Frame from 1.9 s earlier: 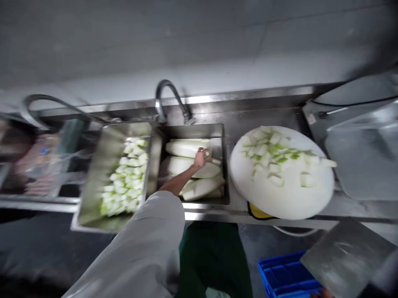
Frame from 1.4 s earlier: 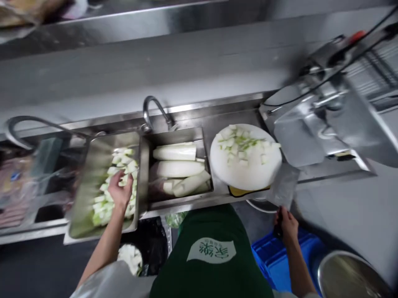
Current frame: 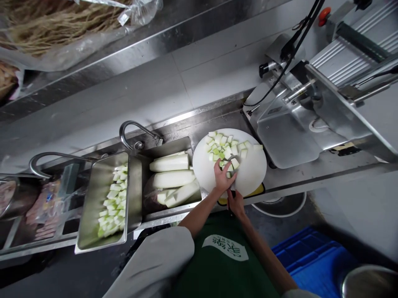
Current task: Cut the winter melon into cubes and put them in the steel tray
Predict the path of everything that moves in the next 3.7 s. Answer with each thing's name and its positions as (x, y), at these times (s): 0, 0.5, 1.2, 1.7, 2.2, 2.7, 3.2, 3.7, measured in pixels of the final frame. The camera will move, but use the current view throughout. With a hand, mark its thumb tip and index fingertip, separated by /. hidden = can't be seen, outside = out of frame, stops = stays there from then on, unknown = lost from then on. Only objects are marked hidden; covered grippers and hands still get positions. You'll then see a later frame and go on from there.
steel cleaver with black handle: (232, 175) (234, 178) (112, 208) (180, 182) (273, 172) (254, 156) (240, 162) (239, 162)
bunch of winter melon cubes: (229, 166) (231, 170) (102, 203) hidden hidden hidden hidden hidden
left hand: (236, 174)/(231, 163) (239, 179)/(234, 168) (112, 200)/(100, 199) (104, 201)/(104, 195) (197, 152)/(198, 145) (214, 143)/(216, 140) (233, 163)/(223, 151) (238, 165)/(233, 155)
right hand: (228, 188)/(229, 195) (228, 196)/(229, 201) (124, 220)/(128, 223) (182, 209)/(192, 212) (277, 195)/(279, 197) (263, 171)/(263, 177) (240, 173)/(243, 176) (235, 176)/(241, 181)

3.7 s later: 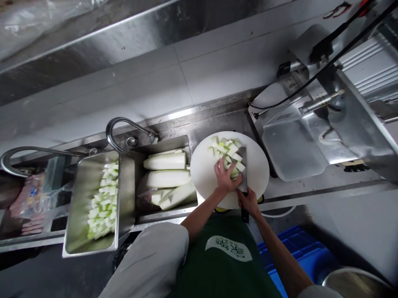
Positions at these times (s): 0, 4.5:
steel cleaver with black handle: (241, 172) (127, 199)
bunch of winter melon cubes: (218, 146) (132, 179)
left hand: (240, 175)/(236, 164) (129, 207)/(118, 190)
right hand: (236, 188)/(242, 193) (129, 213)/(139, 210)

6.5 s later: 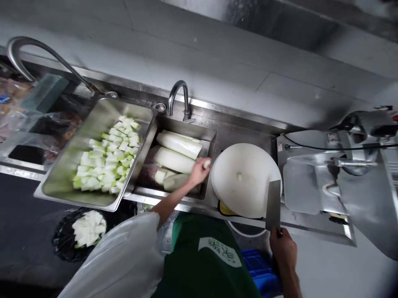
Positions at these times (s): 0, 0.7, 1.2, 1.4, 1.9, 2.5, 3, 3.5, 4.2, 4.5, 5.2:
steel cleaver with black handle: (274, 207) (262, 192) (258, 186) stops
long peeled winter melon slab: (179, 183) (179, 183) (179, 183) (179, 183) (179, 183) (184, 182) (175, 184) (178, 193) (197, 185) (182, 185) (181, 164)
small winter melon piece: (207, 163) (227, 173) (88, 163) hidden hidden hidden hidden hidden hidden hidden hidden
single winter melon cube: (239, 176) (226, 183) (93, 165) hidden hidden hidden hidden hidden hidden hidden hidden
left hand: (207, 165)/(210, 160) (232, 176)/(230, 171) (97, 156)/(86, 154) (112, 164)/(106, 158) (175, 180)/(166, 177) (178, 181)/(169, 177) (167, 185)/(162, 172) (152, 204)/(148, 186) (174, 207)/(166, 194) (153, 208)/(175, 201) (173, 174)/(171, 162)
right hand: (272, 225)/(272, 227) (255, 208)/(259, 206) (247, 201)/(253, 199) (247, 201)/(253, 199) (247, 200)/(251, 199) (232, 196)/(228, 194) (222, 177)/(219, 172) (206, 192)/(203, 190) (218, 172)/(212, 169) (201, 160)/(194, 159) (187, 125)/(187, 125)

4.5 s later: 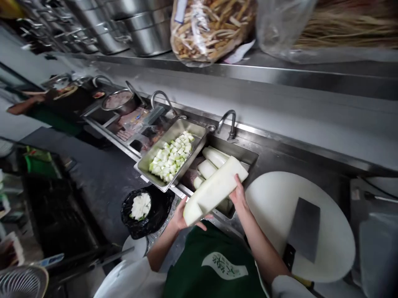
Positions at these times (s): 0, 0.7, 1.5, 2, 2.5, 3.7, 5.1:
steel cleaver with black handle: (304, 231) (304, 231) (304, 231) (304, 231) hidden (325, 243) (306, 218)
long peeled winter melon slab: (215, 190) (217, 173) (219, 152) (217, 157) (219, 162) (278, 213) (294, 235)
left hand: (191, 197)/(207, 200) (210, 178)/(211, 170) (216, 159)/(214, 153) (217, 157)/(216, 154) (218, 163)/(218, 160) (266, 210)/(280, 214) (279, 191)/(275, 190)
right hand: (236, 174)/(230, 172) (230, 143)/(230, 143) (224, 142)/(218, 146) (225, 142)/(221, 146) (235, 142)/(235, 143) (323, 283)/(331, 273) (323, 252)/(321, 254)

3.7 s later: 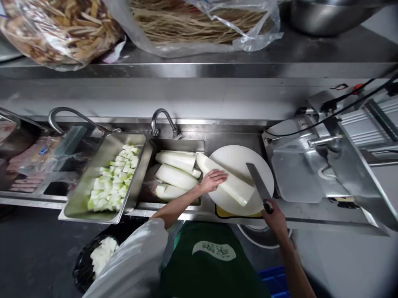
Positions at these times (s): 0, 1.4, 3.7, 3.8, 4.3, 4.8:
steel cleaver with black handle: (259, 184) (243, 174) (244, 185) (245, 187) (249, 193) (231, 176)
long peeled winter melon slab: (226, 180) (239, 191) (238, 192) (238, 192) (238, 193) (234, 191)
left hand: (218, 183)/(228, 181) (221, 164)/(219, 164) (227, 171)/(226, 172) (226, 171)/(225, 172) (225, 174)/(223, 171) (222, 171)/(222, 171)
right hand: (263, 210)/(266, 201) (257, 191)/(258, 192) (261, 205)/(262, 205) (267, 211)/(267, 210) (266, 211)/(269, 214) (245, 194)/(246, 196)

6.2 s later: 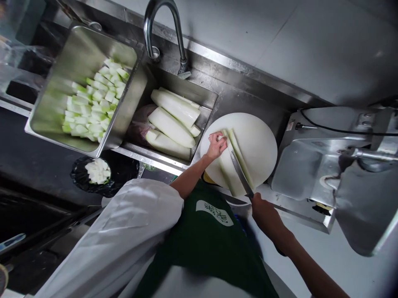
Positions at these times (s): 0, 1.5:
steel cleaver with black handle: (241, 174) (231, 155)
right hand: (258, 204)/(253, 201) (235, 176)/(235, 178)

